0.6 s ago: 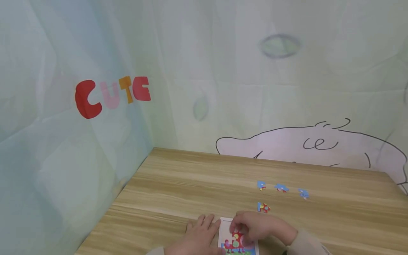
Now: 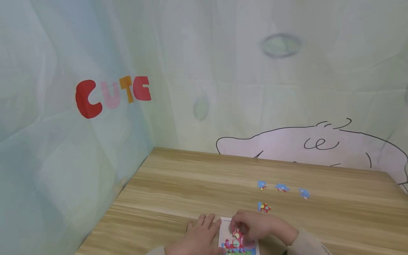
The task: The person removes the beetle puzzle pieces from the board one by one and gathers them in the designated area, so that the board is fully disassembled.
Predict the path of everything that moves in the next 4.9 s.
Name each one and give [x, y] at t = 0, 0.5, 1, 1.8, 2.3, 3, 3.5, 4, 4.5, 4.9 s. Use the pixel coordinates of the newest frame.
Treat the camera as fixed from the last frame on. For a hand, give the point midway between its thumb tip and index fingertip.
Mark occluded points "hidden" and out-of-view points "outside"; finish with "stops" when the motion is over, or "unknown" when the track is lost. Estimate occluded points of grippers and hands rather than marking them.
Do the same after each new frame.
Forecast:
red spotted puzzle piece: [237, 239] [237, 238] [237, 238] [238, 237] [238, 237] [239, 234] [238, 230] [253, 213] [276, 208] [282, 208]
right hand: [231, 235] [231, 235] [232, 236] [233, 234] [235, 232] [234, 233] [233, 229] [247, 212] [268, 205] [273, 205]

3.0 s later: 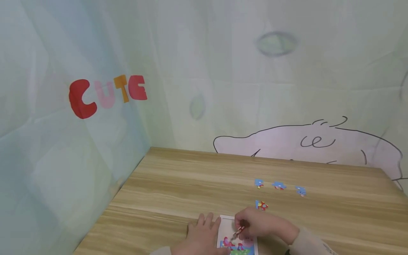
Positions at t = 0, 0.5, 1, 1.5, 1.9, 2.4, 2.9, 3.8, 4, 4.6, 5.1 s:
red spotted puzzle piece: [237, 233] [236, 229] [251, 212] [273, 206] [279, 207] [281, 205] stops
right hand: [232, 232] [231, 229] [245, 211] [265, 204] [270, 203] [273, 202] [273, 201] [263, 201] [252, 207] [239, 233] [237, 238]

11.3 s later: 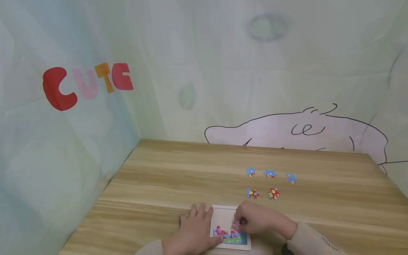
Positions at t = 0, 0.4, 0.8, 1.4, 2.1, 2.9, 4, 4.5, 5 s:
pink puzzle piece: [238, 226] [238, 226] [238, 225] [237, 226] [238, 226] [238, 221] [282, 193] [295, 191] [295, 196]
left hand: [211, 221] [210, 221] [210, 221] [219, 221] [228, 222] unknown
right hand: [231, 227] [231, 227] [231, 227] [230, 227] [230, 227] [231, 223] [271, 194] [283, 192] [286, 196]

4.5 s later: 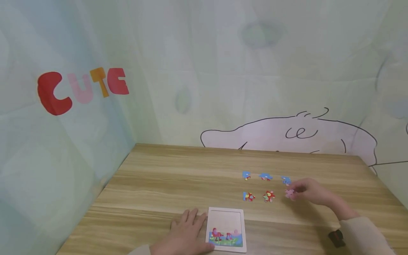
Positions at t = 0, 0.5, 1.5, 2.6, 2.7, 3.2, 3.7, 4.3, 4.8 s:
right hand: [279, 194] [281, 198] [281, 198] [266, 188] [262, 188] [236, 205] [215, 224] [207, 232] [208, 234]

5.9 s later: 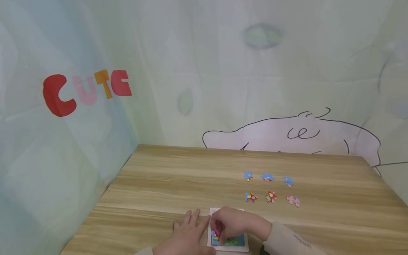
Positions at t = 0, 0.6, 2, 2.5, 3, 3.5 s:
red, green and blue corner puzzle piece: [216, 236] [216, 236] [224, 222] [244, 217] [255, 218] [254, 220]
joined pair of green and blue puzzle pieces: [233, 242] [233, 242] [231, 235] [227, 236] stops
right hand: [210, 235] [210, 234] [220, 218] [238, 212] [249, 213] [247, 216]

